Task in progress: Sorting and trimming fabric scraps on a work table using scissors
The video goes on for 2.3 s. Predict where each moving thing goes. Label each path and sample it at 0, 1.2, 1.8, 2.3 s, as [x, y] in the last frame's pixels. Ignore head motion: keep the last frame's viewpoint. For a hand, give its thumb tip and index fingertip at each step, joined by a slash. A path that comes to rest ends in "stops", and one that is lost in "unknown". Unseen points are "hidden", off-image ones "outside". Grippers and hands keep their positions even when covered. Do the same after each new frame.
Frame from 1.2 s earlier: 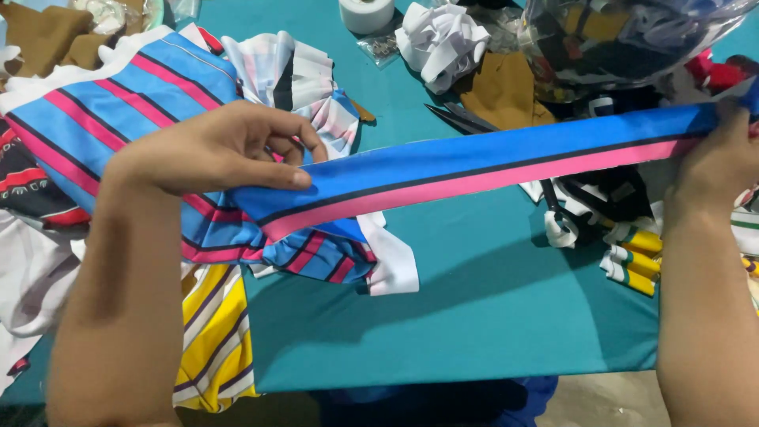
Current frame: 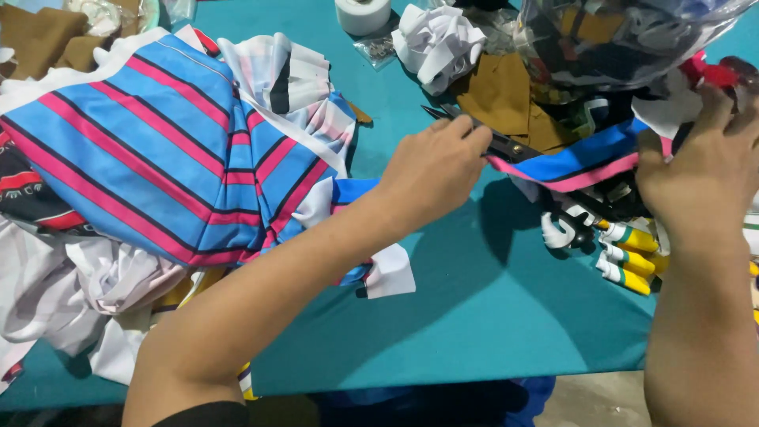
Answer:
blue fabric strip with black and pink edge: [575, 164] [570, 164] [611, 163] [625, 175]
left hand: [484, 158]/[475, 150] [522, 208]/[524, 202] [548, 226]/[543, 236] [520, 221]/[455, 206]
right hand: [647, 142]/[711, 87] [566, 187]/[562, 160] [633, 215]/[629, 137] [711, 215]/[746, 87]

